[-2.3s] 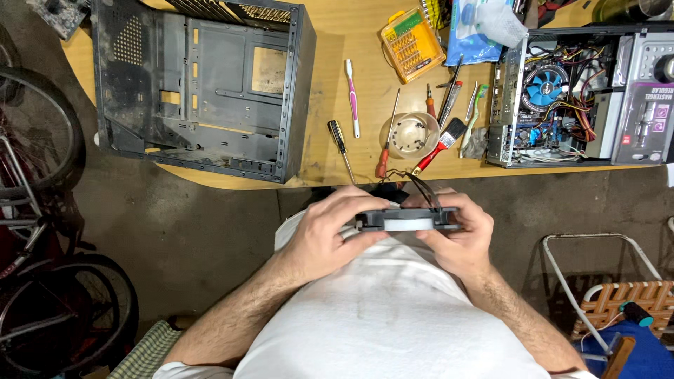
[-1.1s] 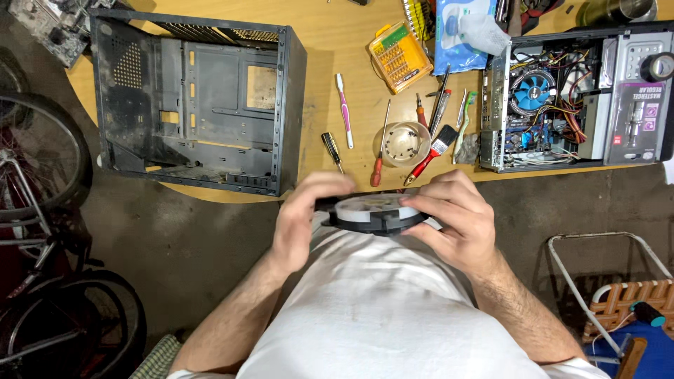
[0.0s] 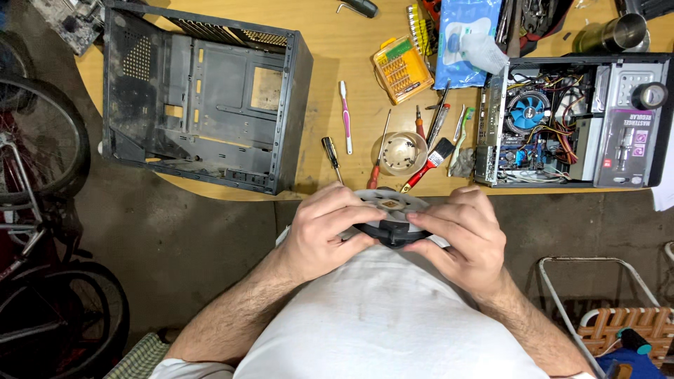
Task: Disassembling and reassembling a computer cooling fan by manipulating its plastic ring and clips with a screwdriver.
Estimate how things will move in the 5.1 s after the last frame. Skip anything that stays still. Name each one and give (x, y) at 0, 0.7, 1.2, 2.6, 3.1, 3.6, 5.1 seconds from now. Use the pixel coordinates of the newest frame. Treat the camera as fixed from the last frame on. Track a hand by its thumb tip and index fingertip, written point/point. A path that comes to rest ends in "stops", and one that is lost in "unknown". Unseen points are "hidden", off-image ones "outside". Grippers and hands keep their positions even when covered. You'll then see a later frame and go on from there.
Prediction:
black and white computer cooling fan: (393, 216) (386, 225) (374, 223) (332, 199) (294, 215) (328, 215) (374, 234)
left hand: (385, 238)/(386, 218) (395, 243)/(388, 209) (361, 237)/(358, 213) (303, 205)/(314, 180) (250, 157)/(306, 178) (279, 172)/(348, 170) (323, 207)/(370, 201)
right hand: (404, 245)/(409, 217) (399, 236)/(405, 211) (392, 243)/(402, 207) (314, 240)/(311, 244) (305, 243)/(328, 210) (338, 264)/(353, 253) (390, 221)/(393, 223)

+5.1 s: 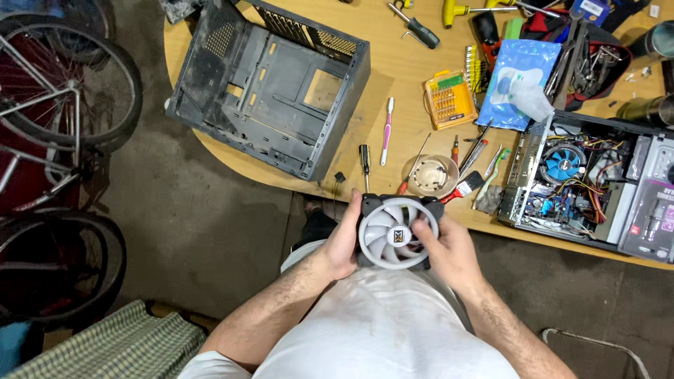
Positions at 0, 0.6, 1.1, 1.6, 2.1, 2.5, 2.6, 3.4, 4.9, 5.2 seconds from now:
black and white computer cooling fan: (398, 234) (392, 165) (318, 129) (213, 123) (12, 74) outside outside outside outside outside
left hand: (359, 194)/(401, 202) (237, 227)/(220, 242) (206, 218)/(199, 231) (48, 179)/(123, 133) outside/(10, 76) outside outside outside outside outside
right hand: (416, 225)/(418, 229) (418, 173)/(399, 144) (334, 137)/(313, 128) (226, 91)/(224, 99) (56, 144)/(61, 146) outside outside outside outside outside

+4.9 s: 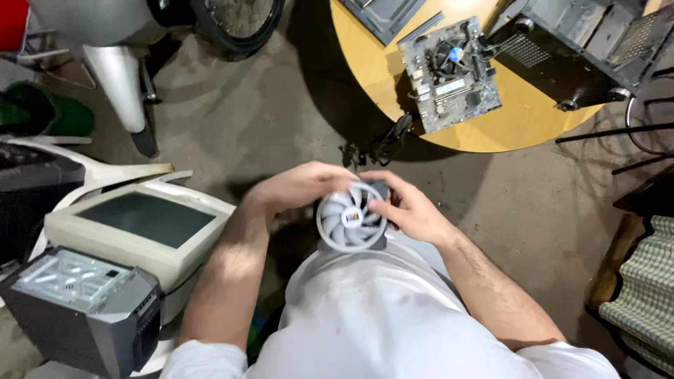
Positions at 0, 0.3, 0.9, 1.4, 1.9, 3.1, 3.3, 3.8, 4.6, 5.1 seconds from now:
black and white computer cooling fan: (352, 217) (354, 163) (357, 126) (312, 65) (328, 62) outside outside (322, 1) stops
left hand: (353, 182)/(364, 187) (345, 177)/(314, 143) (352, 141)/(332, 94) (299, 72)/(310, 26) (314, 67)/(334, 27) (330, 3)/outside (328, 8)/(340, 20) (307, 32)/(312, 31) (307, 14)/(324, 37) (291, 29)/outside
right hand: (374, 202)/(364, 174) (379, 175)/(386, 156) (372, 163)/(396, 112) (334, 112)/(343, 108) (349, 109)/(356, 94) (308, 94)/(317, 68) (308, 49)/(320, 32) (298, 33)/(301, 33) (314, 8)/outside (300, 60)/(307, 49)

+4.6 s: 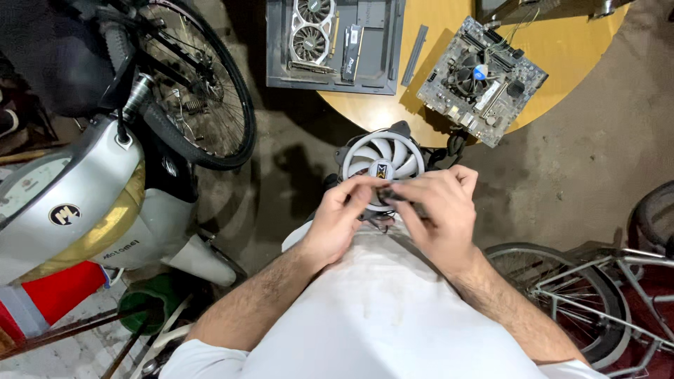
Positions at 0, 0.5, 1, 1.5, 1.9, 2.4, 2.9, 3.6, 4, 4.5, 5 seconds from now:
black and white computer cooling fan: (381, 169) (373, 166) (399, 199) (470, 145) (472, 164) (401, 145) (376, 95) (489, 78) (515, 115) (462, 110) (382, 97)
left hand: (373, 184)/(390, 181) (363, 198)/(350, 147) (382, 236)/(323, 151) (389, 196)/(395, 201) (425, 197)/(421, 165) (373, 168)/(370, 162) (354, 123)/(354, 128) (429, 122)/(433, 143) (461, 154)/(459, 169) (421, 158)/(412, 178) (375, 129)/(371, 138)
right hand: (392, 192)/(390, 187) (399, 229)/(403, 220) (454, 225)/(467, 186) (496, 183)/(483, 161) (471, 192)/(476, 170) (410, 168)/(409, 157) (390, 119)/(389, 116) (467, 149)/(471, 133) (471, 167)/(496, 141) (443, 155)/(445, 143) (380, 132)/(376, 133)

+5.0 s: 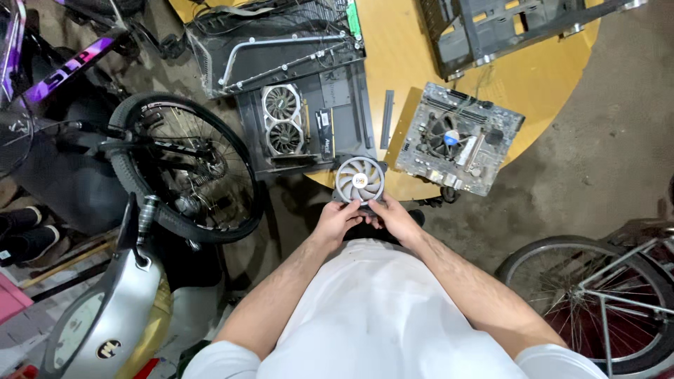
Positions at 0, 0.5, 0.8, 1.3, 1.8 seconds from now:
black and white computer cooling fan: (359, 180) (367, 153) (380, 152) stops
left hand: (362, 200)/(362, 205) (371, 172)/(367, 177) (363, 187)/(340, 172) (404, 223)/(405, 192) (376, 231)/(404, 175)
right hand: (369, 199)/(366, 197) (376, 205)/(389, 183) (383, 210)/(383, 203) (367, 193)/(351, 181) (444, 251)/(414, 171)

